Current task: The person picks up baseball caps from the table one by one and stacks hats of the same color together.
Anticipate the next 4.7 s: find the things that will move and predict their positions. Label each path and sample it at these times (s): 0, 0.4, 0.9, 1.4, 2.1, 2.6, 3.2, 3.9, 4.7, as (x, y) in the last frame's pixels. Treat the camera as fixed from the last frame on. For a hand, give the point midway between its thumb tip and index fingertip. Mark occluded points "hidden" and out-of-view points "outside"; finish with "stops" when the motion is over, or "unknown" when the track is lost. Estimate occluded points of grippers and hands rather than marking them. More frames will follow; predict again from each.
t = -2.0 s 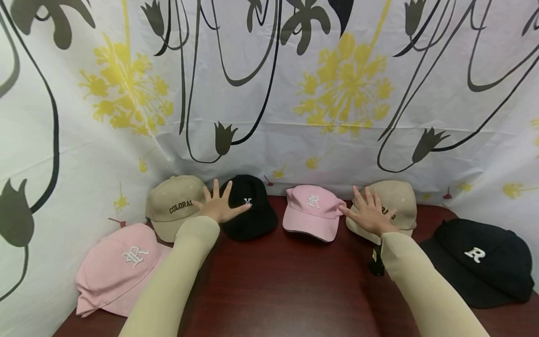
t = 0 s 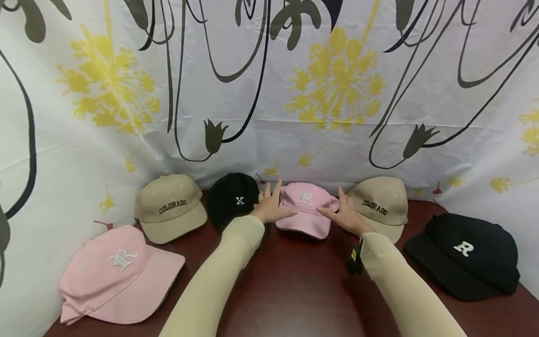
left hand: (293, 194) (296, 199) (303, 203) (303, 204) (302, 202) (300, 201) (294, 195) (290, 194) (290, 203)
right hand: (335, 197) (333, 201) (328, 202) (324, 204) (326, 204) (325, 203) (324, 199) (324, 196) (328, 204)

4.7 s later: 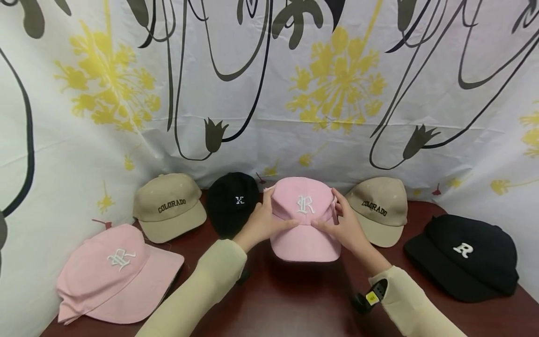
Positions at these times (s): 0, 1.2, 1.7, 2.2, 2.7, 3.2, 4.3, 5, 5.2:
pink baseball cap with white R: (304, 217) (306, 269) (300, 283) (304, 286) (305, 285) (303, 285) (298, 287) stops
left hand: (291, 203) (287, 247) (284, 263) (286, 269) (287, 273) (284, 272) (253, 252) (234, 250) (228, 250)
right hand: (329, 205) (334, 251) (328, 268) (329, 273) (329, 274) (332, 271) (303, 242) (278, 238) (272, 237)

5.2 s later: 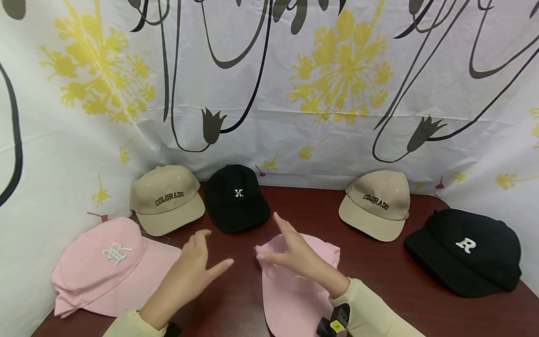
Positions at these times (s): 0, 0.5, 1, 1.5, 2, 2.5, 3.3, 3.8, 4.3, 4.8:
left hand: (226, 246) (211, 246) (192, 250) (173, 258) (155, 265) (133, 273) (106, 286) (99, 289) (101, 290) (106, 287)
right hand: (272, 233) (260, 231) (240, 233) (222, 239) (202, 247) (181, 262) (170, 259) (165, 256) stops

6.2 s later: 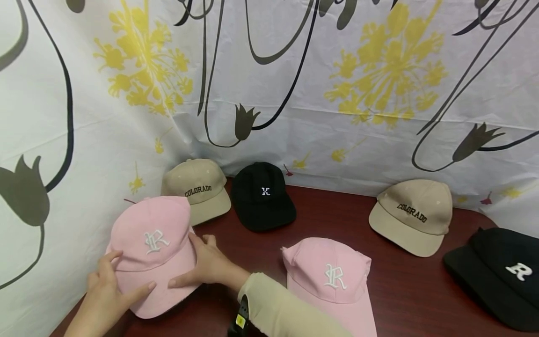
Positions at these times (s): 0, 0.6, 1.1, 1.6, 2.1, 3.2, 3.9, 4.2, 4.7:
pink baseball cap with white R: (154, 256) (160, 258) (162, 259) (171, 258) (191, 249) (230, 234) (262, 227) (271, 228) (289, 231)
left hand: (139, 269) (141, 270) (143, 270) (152, 269) (173, 259) (213, 241) (244, 233) (253, 232) (272, 233)
right hand: (183, 255) (195, 249) (197, 250) (205, 251) (223, 244) (259, 229) (290, 227) (299, 228) (316, 233)

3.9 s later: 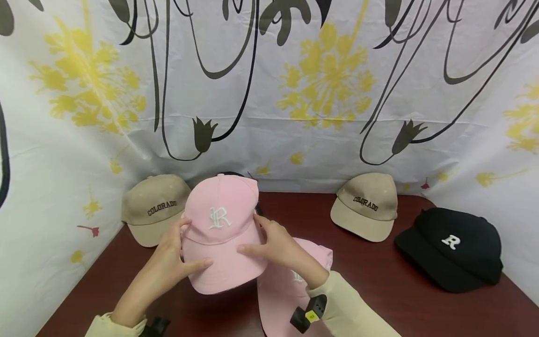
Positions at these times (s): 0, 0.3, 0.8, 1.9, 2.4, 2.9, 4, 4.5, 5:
pink baseball cap with white R: (221, 232) (231, 231) (248, 232) (277, 238) (284, 244) (293, 252) (299, 267) (299, 269) (299, 273)
left hand: (205, 240) (215, 238) (233, 237) (262, 242) (269, 248) (278, 256) (285, 270) (284, 273) (284, 276)
right hand: (251, 229) (261, 229) (277, 232) (305, 241) (313, 247) (323, 258) (329, 278) (328, 280) (327, 283)

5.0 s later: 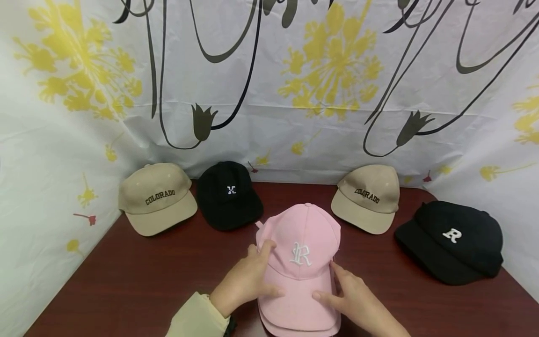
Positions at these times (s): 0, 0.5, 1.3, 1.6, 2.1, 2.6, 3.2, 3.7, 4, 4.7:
left hand: (285, 270) (285, 269) (272, 254) (260, 245) (247, 235) (235, 231) (221, 225) (215, 219) (214, 215) (212, 210)
right hand: (328, 277) (328, 277) (339, 252) (335, 231) (310, 213) (284, 209) (264, 207) (255, 206) (245, 205) (239, 203)

